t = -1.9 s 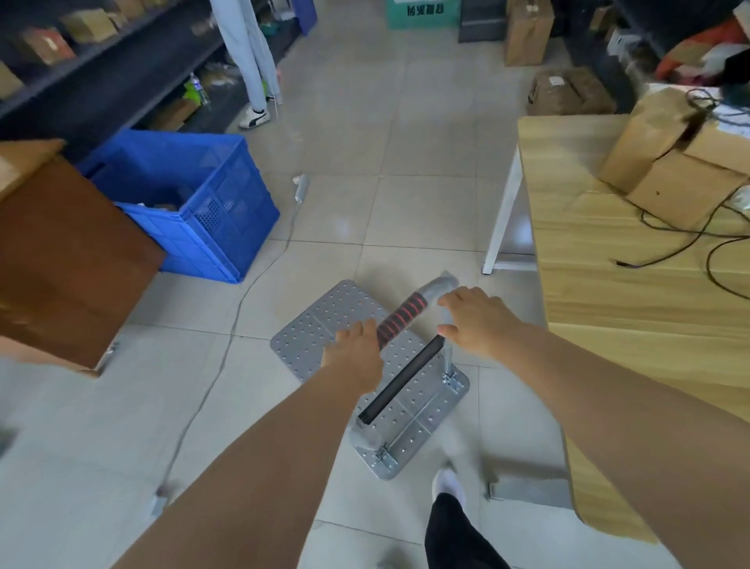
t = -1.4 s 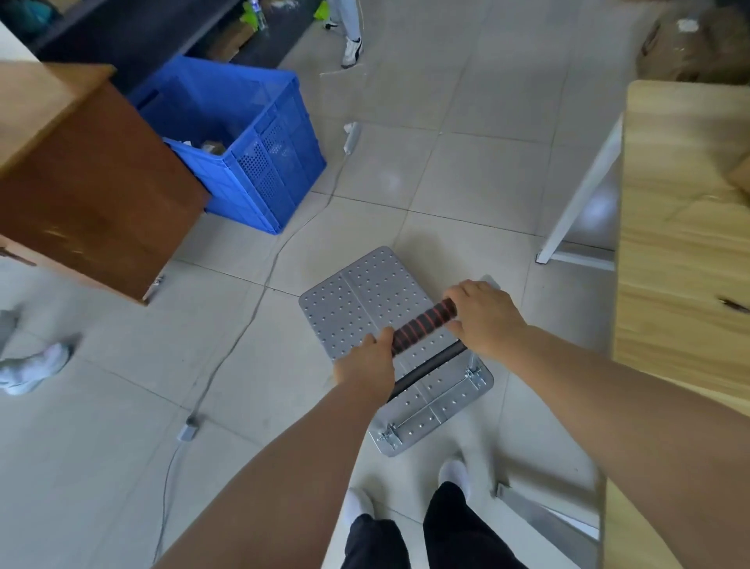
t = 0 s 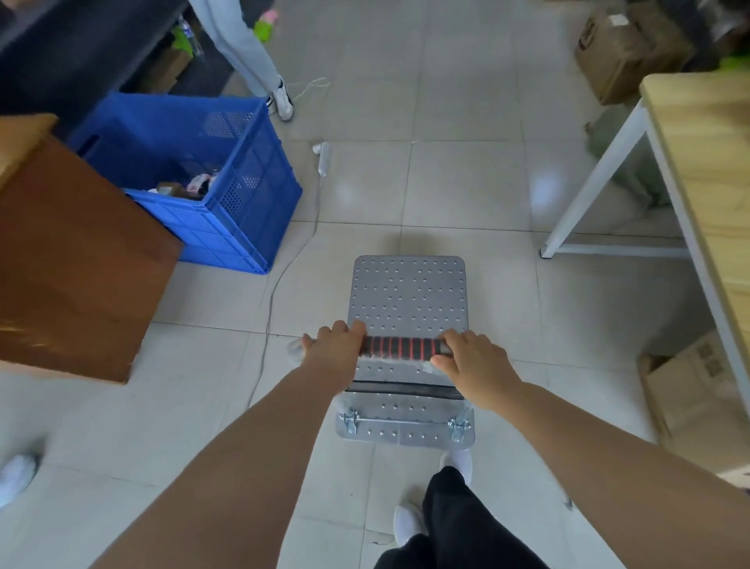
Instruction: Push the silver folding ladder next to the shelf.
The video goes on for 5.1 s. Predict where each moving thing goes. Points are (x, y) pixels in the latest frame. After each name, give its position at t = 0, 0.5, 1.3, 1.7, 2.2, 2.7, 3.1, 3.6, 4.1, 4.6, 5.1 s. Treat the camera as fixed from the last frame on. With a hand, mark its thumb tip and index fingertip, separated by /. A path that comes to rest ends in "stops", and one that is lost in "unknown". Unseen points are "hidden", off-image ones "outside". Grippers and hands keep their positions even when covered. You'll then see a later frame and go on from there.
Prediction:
silver folding platform cart: (407, 346) (404, 292) (403, 198) (417, 157) (417, 98) (433, 49) (445, 14) outside outside outside outside
left hand: (338, 358)/(357, 334) (382, 265)/(385, 254) (373, 144)/(374, 140) (400, 97)/(401, 95) (404, 38)/(405, 37) outside outside outside outside outside outside
right hand: (435, 354)/(443, 341) (436, 264)/(444, 257) (415, 142)/(416, 137) (441, 92)/(440, 89) (439, 32)/(439, 32) outside outside outside outside outside outside

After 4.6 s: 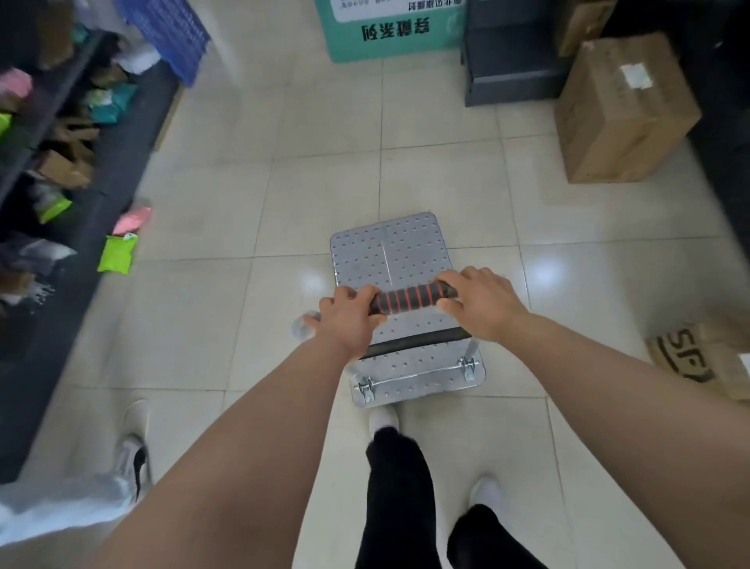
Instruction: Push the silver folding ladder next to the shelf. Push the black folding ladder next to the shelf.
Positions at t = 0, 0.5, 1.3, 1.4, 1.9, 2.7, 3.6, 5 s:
silver folding platform cart: (404, 311) (361, 161) (371, 14) (367, 4) outside outside outside hidden
left hand: (382, 311)/(380, 298) (353, 170)/(355, 164) (367, 33)/(368, 30) (368, 24)/(368, 20) outside outside outside/(291, 2) (387, 488)/(404, 550)
right hand: (441, 297)/(439, 285) (400, 161)/(402, 154) (404, 17)/(402, 16) (402, 5)/(402, 5) outside outside outside (294, 452)/(278, 496)

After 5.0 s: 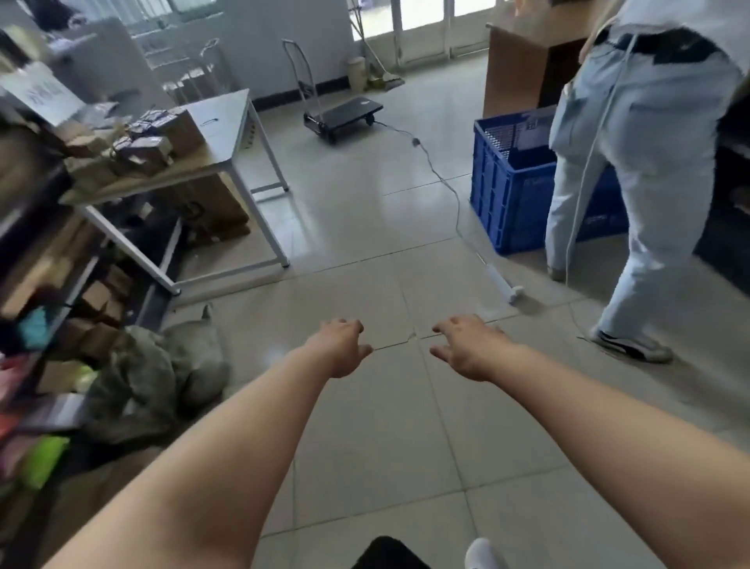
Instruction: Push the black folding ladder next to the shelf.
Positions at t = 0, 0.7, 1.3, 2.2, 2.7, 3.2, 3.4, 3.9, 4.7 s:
left hand: (370, 345)/(359, 327) (307, 220)/(300, 219) (297, 143)/(293, 145) (273, 75)/(271, 78) (281, 59)/(280, 61) (280, 44)/(279, 46) (278, 38)/(277, 40) (283, 34)/(285, 34) (289, 40)/(289, 45)
right hand: (430, 343)/(435, 325) (348, 210)/(356, 206) (329, 142)/(335, 142) (298, 67)/(303, 69) (300, 51)/(305, 54) (296, 41)/(300, 42) (294, 36)/(298, 38) (296, 38)/(301, 40) (295, 42)/(297, 46)

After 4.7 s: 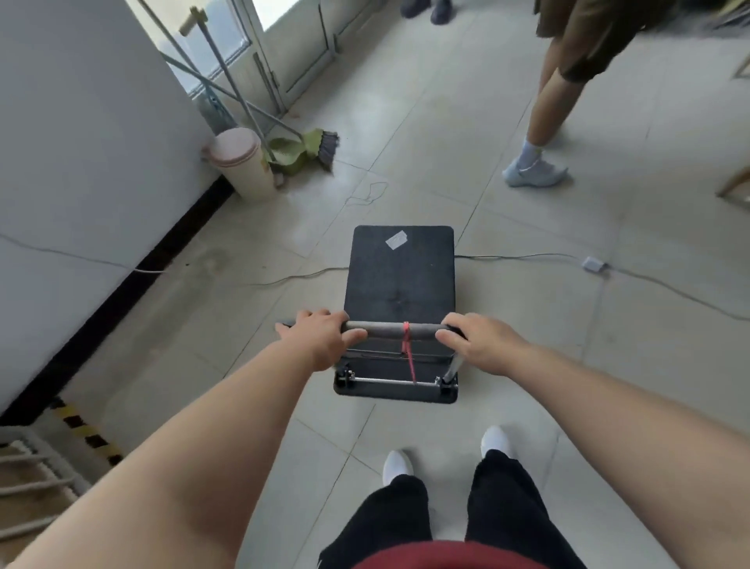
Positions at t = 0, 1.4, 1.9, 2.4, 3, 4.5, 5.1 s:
black folding platform cart: (400, 314) (555, 426) (617, 450) (669, 473) outside outside outside
left hand: (361, 327)/(345, 334) (612, 543)/(598, 515) (707, 486)/(700, 474) outside outside outside outside
right hand: (439, 331)/(447, 338) outside outside outside outside outside unknown

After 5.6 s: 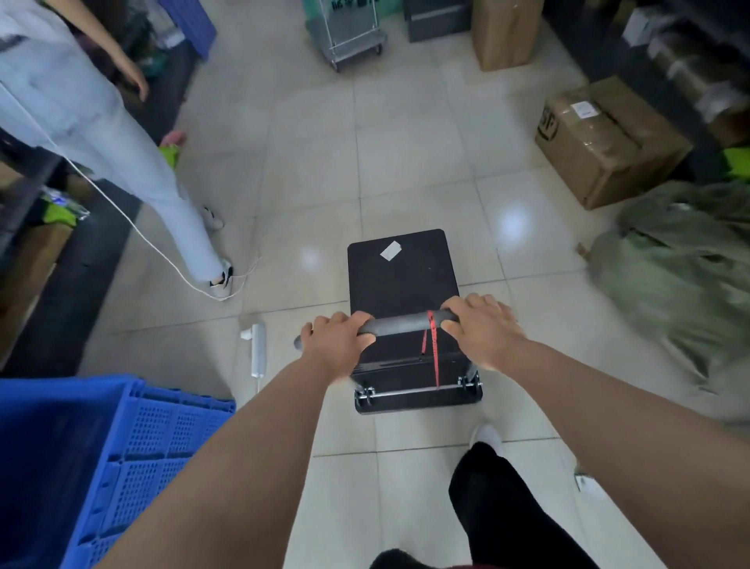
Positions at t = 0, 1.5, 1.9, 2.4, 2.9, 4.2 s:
black folding platform cart: (410, 323) (376, 155) (365, 128) (340, 102) (327, 82) (305, 65)
left hand: (366, 330)/(367, 323) (336, 48)/(336, 53) (337, 11)/(336, 16) outside outside outside
right hand: (446, 317)/(445, 309) (376, 34)/(376, 38) outside/(370, 1) outside outside outside

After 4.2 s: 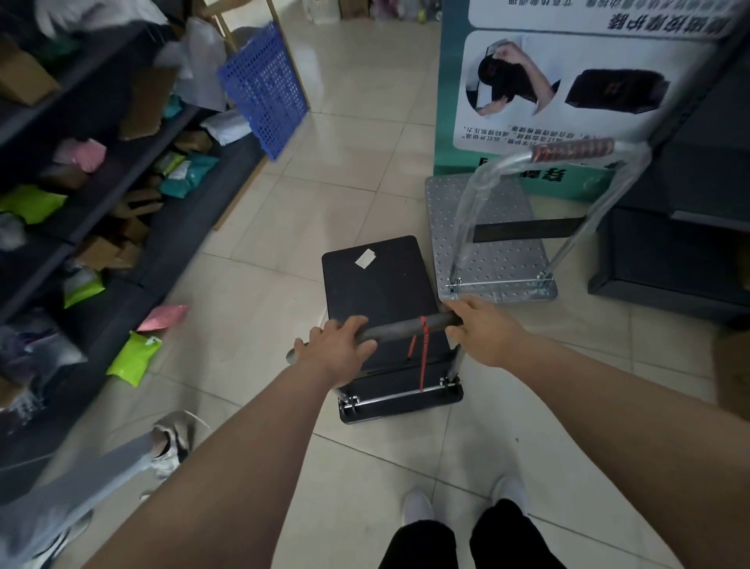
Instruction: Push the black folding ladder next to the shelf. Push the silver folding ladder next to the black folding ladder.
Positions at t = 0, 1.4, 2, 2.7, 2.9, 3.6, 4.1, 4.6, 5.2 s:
silver folding platform cart: (495, 230) (495, 230) (501, 228) (519, 249) (535, 251) (574, 241) (582, 208) (593, 197) (608, 209)
left hand: (369, 338)/(363, 323) (571, 186)/(548, 166) (533, 171)/(518, 163) (538, 215)/(536, 203) (551, 216)/(551, 205) (587, 173)/(588, 168) (591, 147)/(593, 145) (591, 151)/(595, 147) (636, 158)/(629, 132)
right hand: (449, 325)/(447, 301) (651, 181)/(648, 170) (608, 152)/(607, 145) (638, 196)/(639, 195) (657, 201)/(657, 199) (689, 173)/(690, 176) (693, 147)/(692, 149) (692, 149)/(692, 149) (718, 167)/(719, 150)

